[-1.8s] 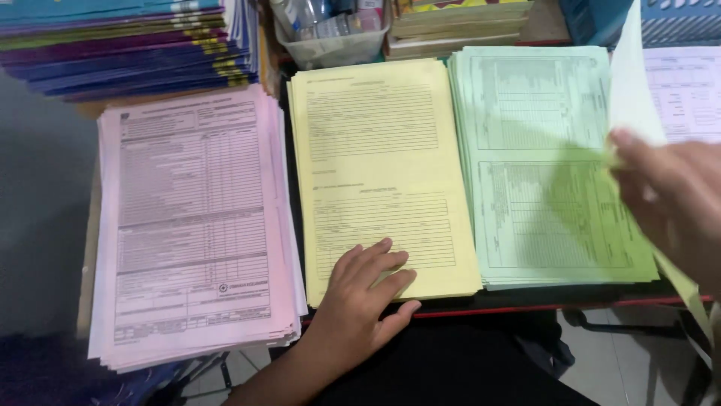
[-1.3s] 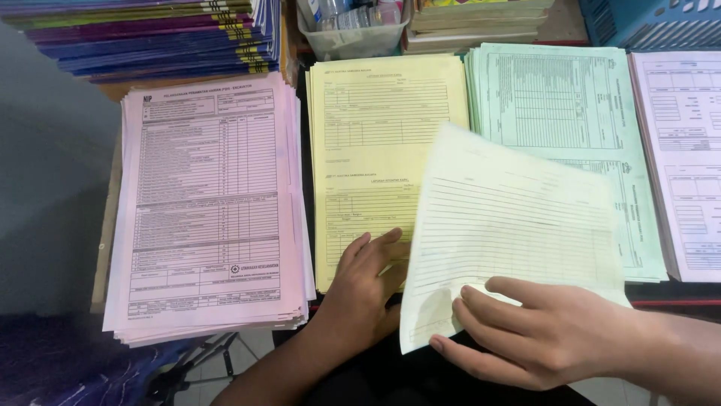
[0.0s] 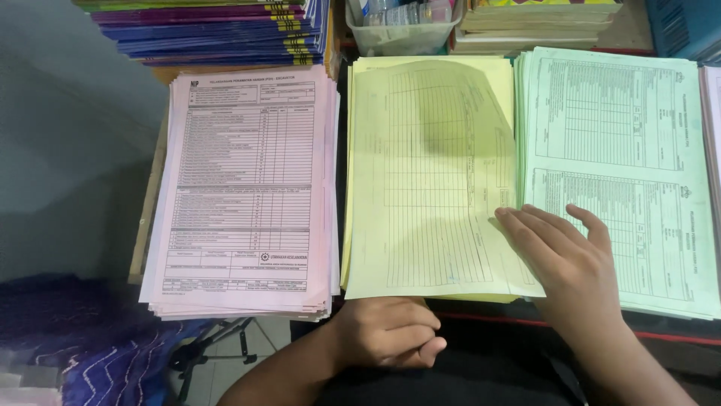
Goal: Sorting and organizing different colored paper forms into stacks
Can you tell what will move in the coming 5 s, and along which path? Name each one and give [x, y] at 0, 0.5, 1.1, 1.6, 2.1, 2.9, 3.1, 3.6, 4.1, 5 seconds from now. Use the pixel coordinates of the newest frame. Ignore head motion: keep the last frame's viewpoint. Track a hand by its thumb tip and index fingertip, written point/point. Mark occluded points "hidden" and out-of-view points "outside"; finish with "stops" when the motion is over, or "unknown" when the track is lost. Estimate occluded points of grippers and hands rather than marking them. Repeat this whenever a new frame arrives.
left hand: [441, 345]/[425, 340] [441, 322]/[430, 279] [444, 297]/[443, 260] [451, 309]/[446, 254] [449, 310]/[445, 256] stops
right hand: [558, 251]/[501, 218] [525, 251]/[497, 226] outside outside outside outside outside outside outside outside

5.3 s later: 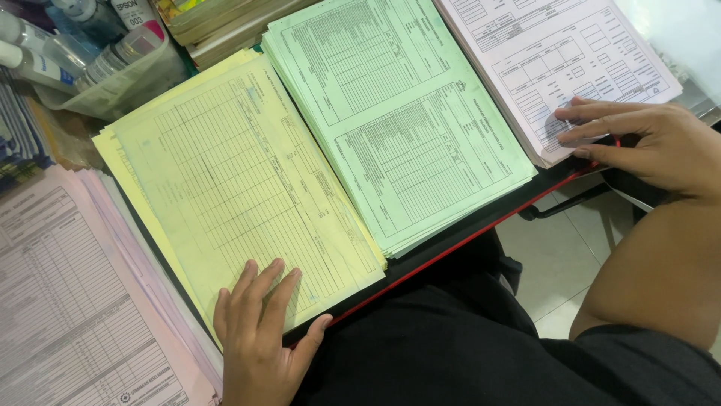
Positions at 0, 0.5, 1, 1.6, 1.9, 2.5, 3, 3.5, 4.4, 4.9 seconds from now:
pale pink docket form: [554, 47] [554, 47] [534, 25] [228, 222] [197, 235] [188, 246] [175, 252] [178, 249] [172, 252] [228, 225]
yellow dense grid form: hidden hidden [543, 92] [250, 279] [221, 282] [220, 301] [205, 305] [210, 303] [205, 308] [194, 309]
left hand: [327, 317]/[298, 278] [324, 316]/[297, 278] [321, 313]/[295, 277] [301, 357]/[278, 330] [271, 345]/[237, 319] [252, 339]/[236, 335] [255, 346]/[214, 326] [258, 344]/[220, 329] [251, 338]/[232, 324] [230, 374]/[219, 366]
right hand: [582, 156]/[558, 141] [583, 138]/[568, 133] [582, 107]/[583, 98] [308, 297]/[302, 294] [290, 335]/[268, 291] [284, 335]/[250, 313] [283, 330]/[257, 312] [289, 327]/[274, 309] [277, 330]/[256, 316] [338, 269]/[341, 257]

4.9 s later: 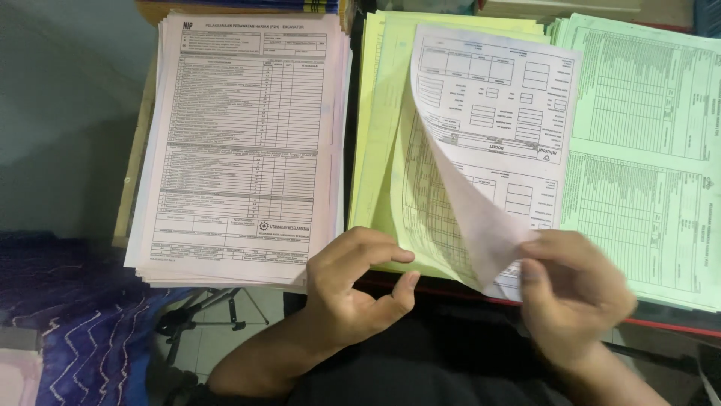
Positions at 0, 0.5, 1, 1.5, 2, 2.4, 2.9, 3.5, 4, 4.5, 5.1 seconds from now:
pale pink docket form: [496, 158] [597, 146] [666, 138] [667, 130] [467, 198] [379, 208] [259, 152] [89, 150] [190, 141] [241, 164] [247, 166]
yellow dense grid form: [426, 203] [427, 182] [477, 165] [435, 141] [395, 197] [395, 197] [395, 197] [405, 150] [414, 152] [423, 144] [423, 148]
left hand: [417, 273]/[410, 260] [421, 274]/[376, 278] [453, 291]/[465, 260] [457, 281]/[453, 243] [437, 327]/[435, 239] [315, 250]/[302, 192] [232, 244]/[153, 173] [144, 231]/[132, 197] [192, 219]/[178, 213] [330, 243]/[286, 216] [103, 165]/[92, 146]

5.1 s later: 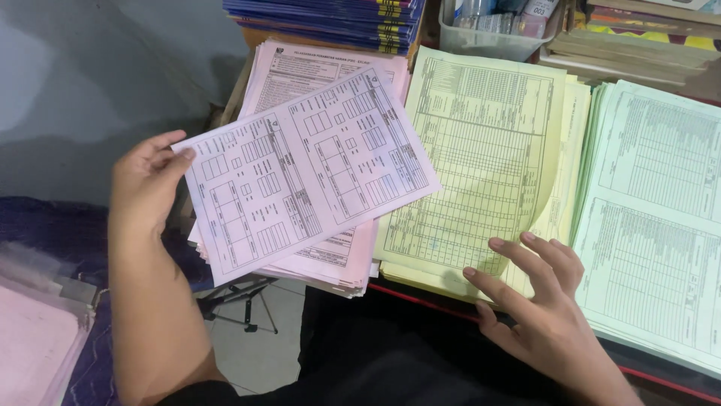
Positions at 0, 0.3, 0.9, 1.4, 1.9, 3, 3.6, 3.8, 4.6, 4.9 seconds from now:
pale pink docket form: [306, 171] [289, 173] [311, 193] [297, 159] stops
yellow dense grid form: [473, 175] [470, 175] [477, 173] [479, 170] [484, 170] [487, 169] [479, 172] stops
left hand: [191, 152]/[185, 135] [165, 183]/[150, 177] [217, 246]/[206, 246] [219, 227]/[208, 227] [191, 212]/[154, 208] [474, 295]/[481, 275] stops
right hand: [476, 301]/[471, 277] [508, 298]/[496, 267] [500, 314]/[492, 278] [511, 310]/[503, 289] [529, 322]/[526, 292] [547, 321]/[542, 309] [538, 279]/[560, 254] [537, 282]/[550, 253] [562, 298]/[537, 276] [549, 298]/[536, 286]

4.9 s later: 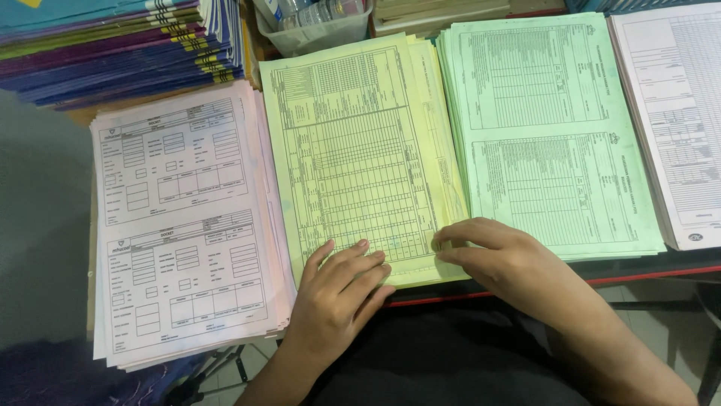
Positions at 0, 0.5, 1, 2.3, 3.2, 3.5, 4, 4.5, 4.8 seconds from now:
yellow dense grid form: [353, 164] [363, 165] [371, 171] stops
pale pink checklist form: [676, 124] [676, 124] [676, 124] outside [433, 204] [455, 180] [337, 284] [169, 233] [182, 231]
left hand: [391, 288]/[388, 268] [392, 290]/[388, 272] [397, 286]/[391, 265] [395, 285]/[388, 262] [343, 270]/[255, 273] [307, 271]/[173, 255] [220, 380]/[226, 360] [119, 325]/[135, 308] [137, 347]/[162, 287]
right hand: [455, 263]/[440, 256] [466, 270]/[455, 265] [652, 173]/[651, 157] [679, 178]/[676, 179] [542, 346]/[500, 282] [542, 294]/[558, 278] [488, 234]/[505, 238] [407, 283]/[389, 270] [405, 278]/[385, 263]

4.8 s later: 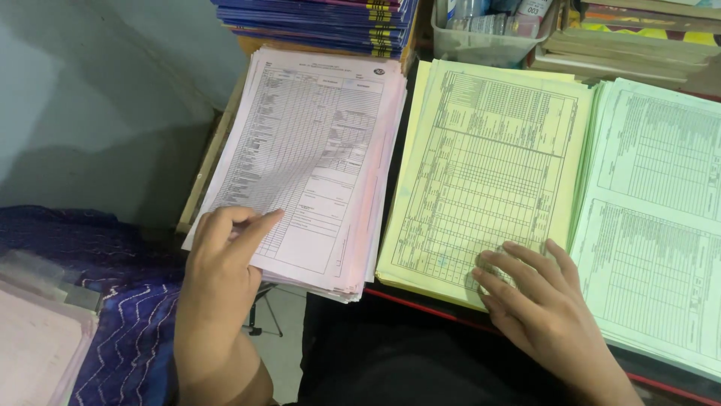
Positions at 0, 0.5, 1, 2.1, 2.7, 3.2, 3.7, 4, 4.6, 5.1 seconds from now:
pale pink checklist form: [299, 171] [299, 163] [299, 153] stops
yellow three-section form: hidden hidden outside outside outside outside outside outside [554, 224] [517, 205]
left hand: [233, 252]/[278, 211] [263, 260]/[297, 214] [356, 243]/[332, 197] [401, 254]/[390, 215] [400, 254]/[387, 216] [399, 253]/[387, 215] [400, 253]/[388, 215] [403, 247]/[394, 216] [399, 249]/[391, 208] [396, 245]/[389, 204]
right hand: [488, 297]/[477, 275] [487, 293]/[476, 277] [492, 295]/[485, 278] outside outside outside outside outside/[720, 290] [674, 257]/[661, 253] [617, 183]/[610, 163]

